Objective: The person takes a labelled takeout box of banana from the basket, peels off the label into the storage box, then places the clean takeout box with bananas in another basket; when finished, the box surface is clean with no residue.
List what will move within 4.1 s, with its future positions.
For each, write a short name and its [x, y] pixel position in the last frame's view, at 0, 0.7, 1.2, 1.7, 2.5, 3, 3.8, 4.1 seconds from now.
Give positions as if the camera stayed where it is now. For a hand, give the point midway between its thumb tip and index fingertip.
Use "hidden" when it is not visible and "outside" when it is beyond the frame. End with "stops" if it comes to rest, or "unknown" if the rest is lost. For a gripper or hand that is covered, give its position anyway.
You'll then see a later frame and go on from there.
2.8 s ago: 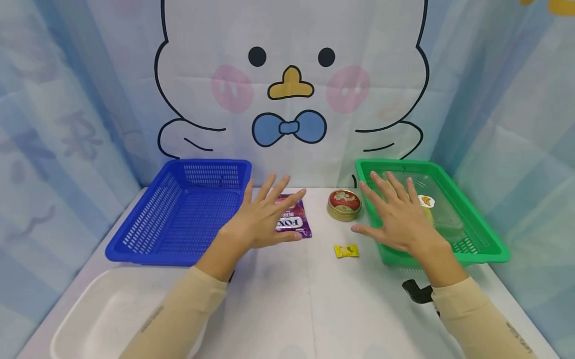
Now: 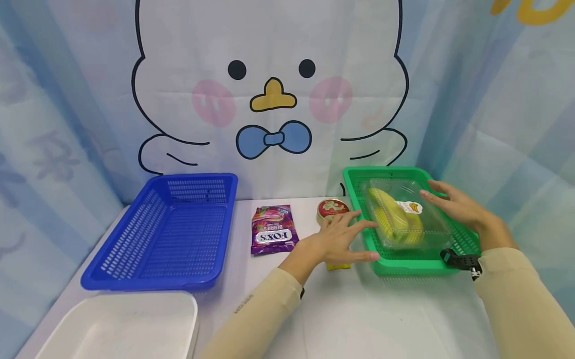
clear plastic takeout box of bananas: [405, 215] [403, 215] [399, 212] [405, 213] [411, 209] [407, 202] [392, 207] [377, 214]
white label with banana picture: [411, 207] [409, 207] [403, 206] [407, 204] [415, 200] [413, 190] [397, 192] [383, 198]
left hand: [378, 239] [377, 242] [378, 242] [377, 244] [366, 242] [347, 233] [315, 208] [303, 201]
right hand: [424, 187] [425, 201] [425, 207] [432, 203] [448, 198] [446, 187] [427, 184] [412, 188]

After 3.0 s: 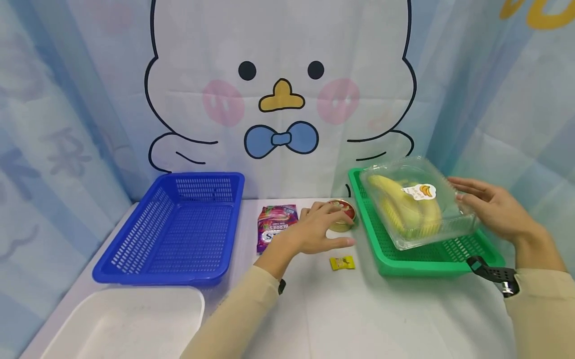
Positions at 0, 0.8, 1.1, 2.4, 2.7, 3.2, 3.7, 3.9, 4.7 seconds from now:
clear plastic takeout box of bananas: [415, 202] [400, 206] [385, 213] [321, 250] [313, 257] [305, 269] [290, 269] [284, 262] [281, 263]
white label with banana picture: [420, 191] [405, 192] [391, 198] [329, 232] [321, 238] [312, 250] [299, 247] [295, 240] [291, 245]
left hand: [354, 233] [322, 207] [310, 200] [280, 204] [281, 214] [272, 227] [257, 230] [250, 230] [245, 240]
right hand: [453, 189] [434, 186] [419, 189] [351, 211] [343, 216] [332, 223] [330, 221] [330, 225] [332, 249]

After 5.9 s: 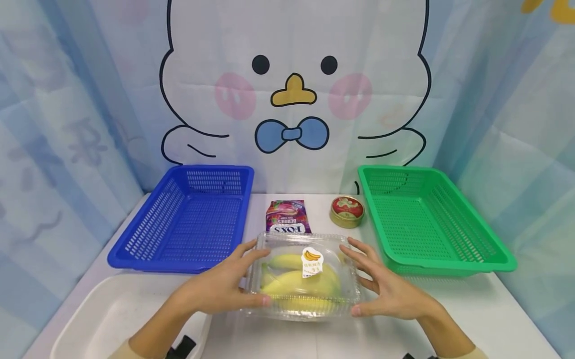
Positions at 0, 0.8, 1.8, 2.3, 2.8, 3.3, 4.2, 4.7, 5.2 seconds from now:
white label with banana picture: [312, 261] [310, 261] [310, 262] [310, 262] [310, 262] [308, 260] [322, 235] [310, 230] [287, 231]
right hand: [348, 274] [343, 272] [337, 266] [319, 267] [314, 272] [314, 270] [324, 242] [311, 240] [292, 241]

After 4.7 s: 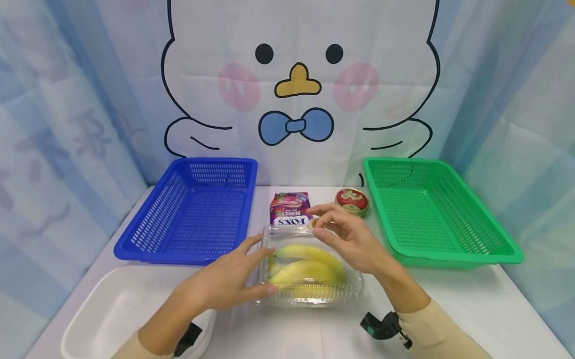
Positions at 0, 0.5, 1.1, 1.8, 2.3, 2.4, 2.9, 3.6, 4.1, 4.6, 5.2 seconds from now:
white label with banana picture: [315, 223] [292, 224] [259, 230] [226, 239] [198, 253] [193, 254] [174, 259] [152, 281] [142, 300] [144, 305] [157, 305]
white plastic storage tray: [142, 313] [142, 313] [142, 313] [142, 313] [142, 313] [142, 313] [142, 313] [142, 313] [142, 313] [148, 313] [167, 310]
left hand: [279, 267] [263, 265] [226, 265] [192, 260] [169, 273] [163, 274] [137, 282] [128, 285] [121, 288] [123, 289] [137, 290]
right hand: [317, 233] [298, 234] [268, 236] [234, 245] [207, 257] [203, 258] [183, 263] [163, 284] [150, 300] [150, 304] [163, 305]

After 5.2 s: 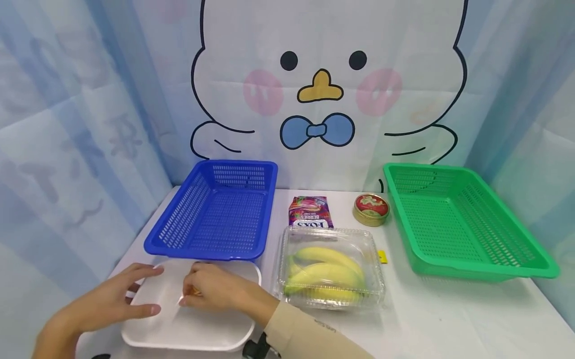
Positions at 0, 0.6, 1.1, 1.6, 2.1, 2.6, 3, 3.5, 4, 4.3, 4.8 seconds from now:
white label with banana picture: [182, 299] [193, 309] [200, 303] stops
left hand: [164, 284] [170, 287] [171, 287] [171, 286] [171, 286] [167, 288] [162, 286] [160, 271] [193, 253] [217, 248] [253, 248]
right hand: [187, 300] [200, 305] [207, 310] [213, 309] [211, 310] [211, 300] [228, 294] [273, 280] [310, 270] [330, 262] [352, 257]

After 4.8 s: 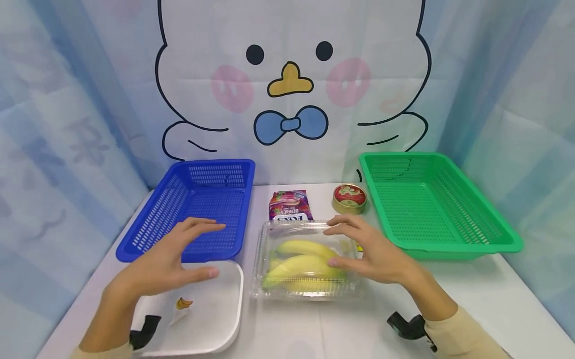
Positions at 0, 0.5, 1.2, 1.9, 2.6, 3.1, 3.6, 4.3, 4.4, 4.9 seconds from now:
clear plastic takeout box of bananas: [307, 261] [307, 261] [307, 261] [306, 261] [307, 261] [311, 261] [314, 260] [309, 247] [306, 245] [300, 235]
left hand: [227, 247] [256, 250] [277, 259] [280, 256] [279, 253] [279, 257] [280, 260] [273, 250] [270, 249] [260, 243]
right hand: [327, 249] [337, 243] [346, 246] [348, 254] [351, 257] [355, 260] [359, 259] [355, 247] [353, 247] [345, 244]

